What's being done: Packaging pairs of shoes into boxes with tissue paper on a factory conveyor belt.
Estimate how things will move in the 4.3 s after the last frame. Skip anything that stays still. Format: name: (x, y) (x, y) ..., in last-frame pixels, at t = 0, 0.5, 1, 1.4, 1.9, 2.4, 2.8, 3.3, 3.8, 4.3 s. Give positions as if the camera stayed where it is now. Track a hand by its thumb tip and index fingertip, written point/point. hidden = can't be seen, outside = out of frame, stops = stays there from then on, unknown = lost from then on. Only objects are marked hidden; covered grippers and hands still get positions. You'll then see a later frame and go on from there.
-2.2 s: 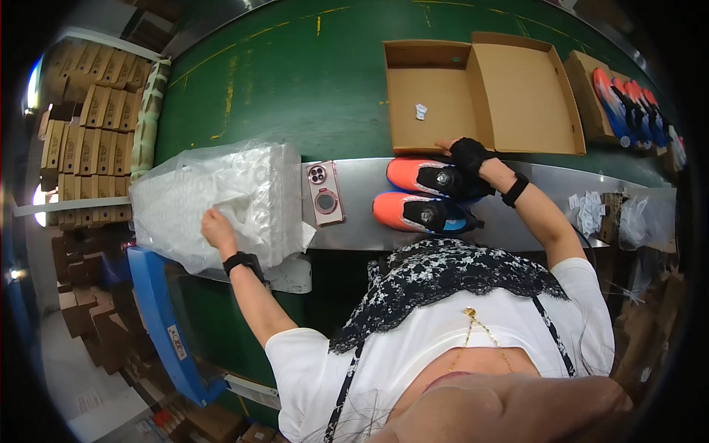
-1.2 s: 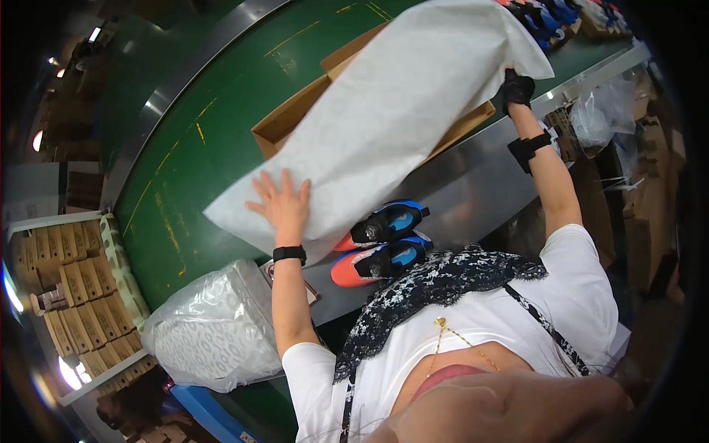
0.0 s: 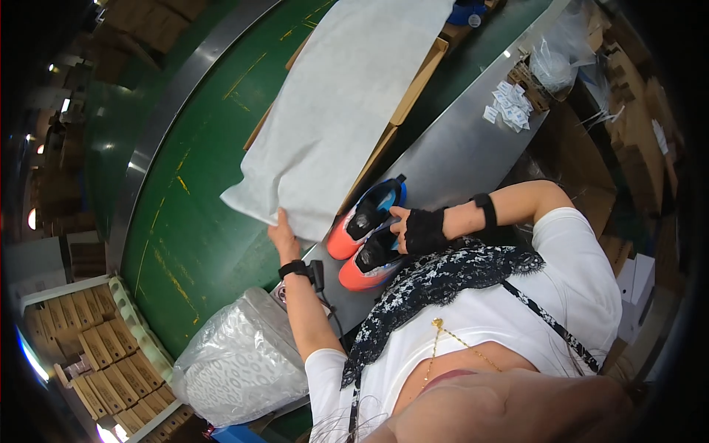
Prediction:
brown cardboard shoebox: (382, 142) (382, 142) (382, 142) (382, 142) (382, 142) (291, 143) (272, 182) (232, 195) (209, 367) (312, 422)
white patterned tissue sheet: (343, 111) (322, 120) (328, 107) (308, 106) (308, 106) (308, 106) hidden hidden hidden hidden
orange and blue sneaker: (374, 261) (314, 160) hidden hidden hidden hidden hidden hidden hidden hidden
orange and blue sneaker: (364, 218) (364, 218) (366, 227) (348, 202) (259, 167) (279, 164) hidden hidden hidden hidden
left hand: (282, 209)/(281, 208) (258, 208)/(255, 202) (339, 170)/(322, 164) (341, 227)/(312, 200) (276, 192)/(281, 189) (281, 181)/(294, 181) (266, 232)/(273, 229) (216, 253)/(236, 219) (235, 416)/(228, 384) (289, 427)/(289, 416)
right hand: (411, 254)/(414, 245) (329, 168)/(336, 160) (400, 234)/(399, 221) (372, 194)/(373, 190) (343, 147)/(331, 146) (344, 149)/(350, 138) (333, 187)/(311, 182) (256, 126)/(230, 106) (373, 199)/(356, 179) (383, 183)/(368, 161)

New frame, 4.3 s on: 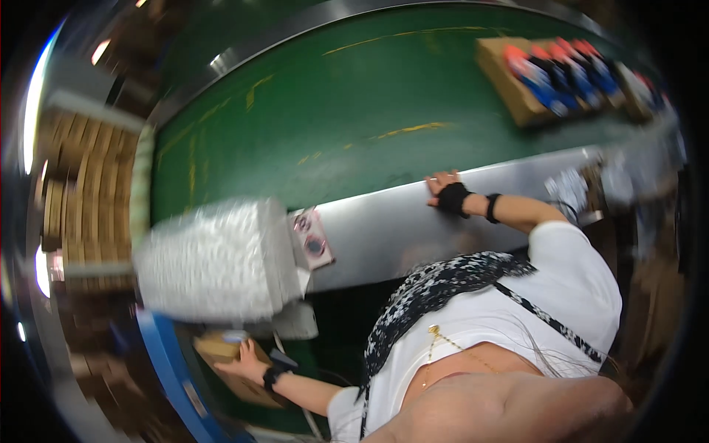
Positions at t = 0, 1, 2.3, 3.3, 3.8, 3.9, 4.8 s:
brown cardboard shoebox: (515, 86) (492, 90) (464, 94) (468, 102) (455, 105) stops
orange and blue sneaker: (535, 81) (535, 81) (390, 219) (399, 254) stops
orange and blue sneaker: (557, 78) (557, 78) (423, 177) (411, 201) stops
small white desiccant packet: hidden hidden hidden hidden (522, 154) (488, 131) (395, 128)
left hand: (215, 357)/(222, 350) (408, 182)/(408, 179) (384, 166)/(384, 157) (401, 172)/(393, 169) (223, 214)/(224, 213) (205, 239)/(206, 239) (167, 214)/(170, 213)
right hand: (431, 204)/(429, 179) (480, 134)/(492, 137) (412, 233)/(417, 213) (545, 174)/(545, 169) (520, 154)/(523, 151) (497, 128)/(498, 128) (475, 176)/(485, 155)

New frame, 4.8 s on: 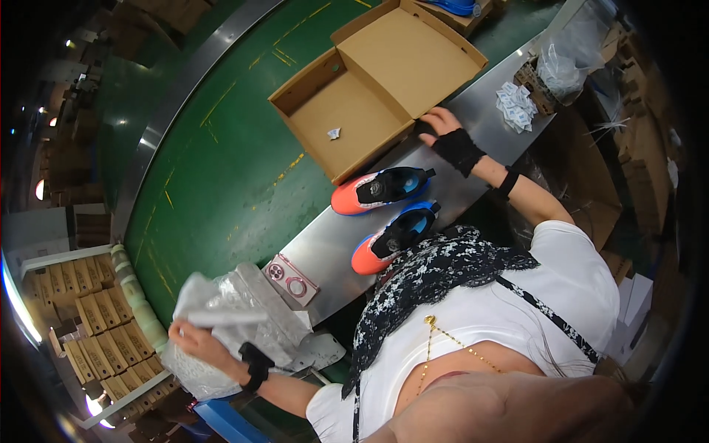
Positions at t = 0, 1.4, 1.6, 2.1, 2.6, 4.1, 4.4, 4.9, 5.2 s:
brown cardboard shoebox: (372, 89) (372, 89) (372, 89) (372, 89) (372, 89) (332, 116) (278, 141) (284, 148) (304, 138)
orange and blue sneaker: (394, 238) (394, 238) (379, 246) (333, 117) hidden hidden hidden hidden hidden
orange and blue sneaker: (380, 189) (380, 189) (380, 189) (380, 189) (368, 196) (309, 138) hidden hidden hidden
white patterned tissue sheet: (216, 310) (386, 92) (371, 98) (351, 91) (357, 94) (335, 101) hidden hidden hidden
left hand: (183, 318)/(184, 315) (298, 178)/(300, 177) (274, 181)/(271, 178) (261, 165)/(262, 160) (348, 148)/(340, 147) (311, 143)/(323, 150) (245, 200)/(258, 193) (260, 191)/(272, 180) (276, 176)/(285, 166)
right hand: (424, 140)/(425, 117) (430, 176)/(432, 162) (410, 235)/(412, 230) (339, 130)/(348, 122) (397, 196)/(398, 182) (392, 149)/(394, 151) (347, 161)/(324, 144) (329, 167)/(306, 157) (348, 170)/(325, 159)

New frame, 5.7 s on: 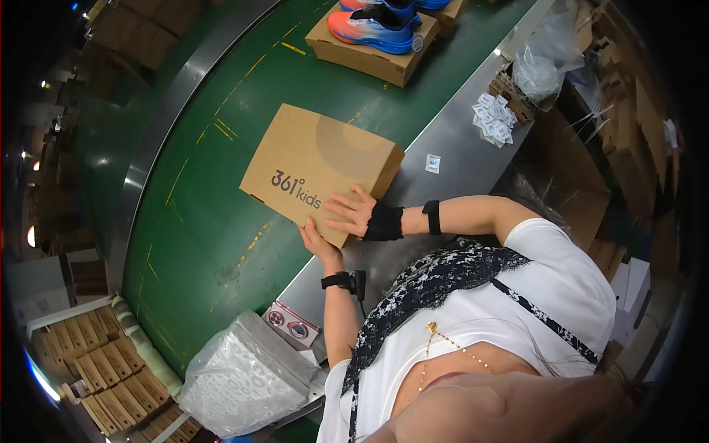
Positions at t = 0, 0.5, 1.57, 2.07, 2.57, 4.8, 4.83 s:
brown cardboard shoebox: (321, 172) (280, 166) (277, 437) (337, 431) hidden hidden hidden
small white desiccant packet: (433, 164) (425, 162) hidden (326, 213) (317, 213) (311, 226) (310, 227)
brown cardboard shoebox: (369, 51) (369, 51) (369, 51) (369, 51) (369, 51) (329, 135) (329, 135)
left hand: (308, 220)/(304, 209) (241, 216)/(269, 195) outside/(289, 433) (305, 232)/(307, 217) (309, 214)/(311, 208) (301, 223)/(295, 220) (295, 228)/(289, 223)
right hand: (354, 236)/(331, 222) (425, 168)/(419, 154) (366, 164)/(362, 159) (327, 204)/(318, 202) (343, 82)/(345, 74) (426, 98)/(421, 87) (414, 108)/(407, 96)

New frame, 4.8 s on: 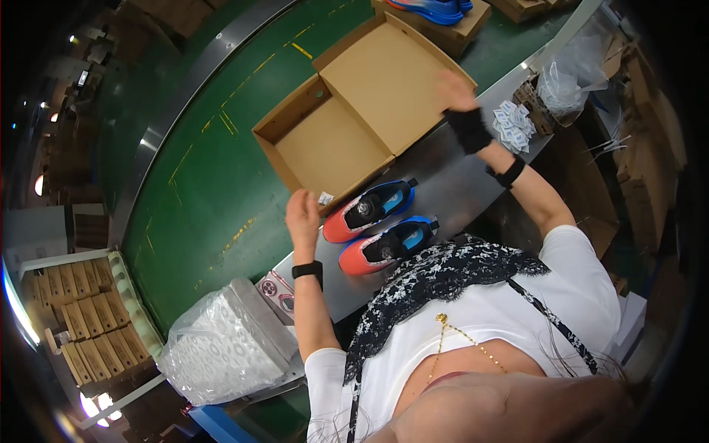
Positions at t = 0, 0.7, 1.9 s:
brown cardboard shoebox: (357, 114) (297, 145) (306, 127)
left hand: (311, 196)/(306, 192) (239, 330)/(237, 336) (181, 355)/(187, 355)
right hand: (440, 101)/(434, 88) (330, 112)/(316, 109) (337, 158)/(327, 157)

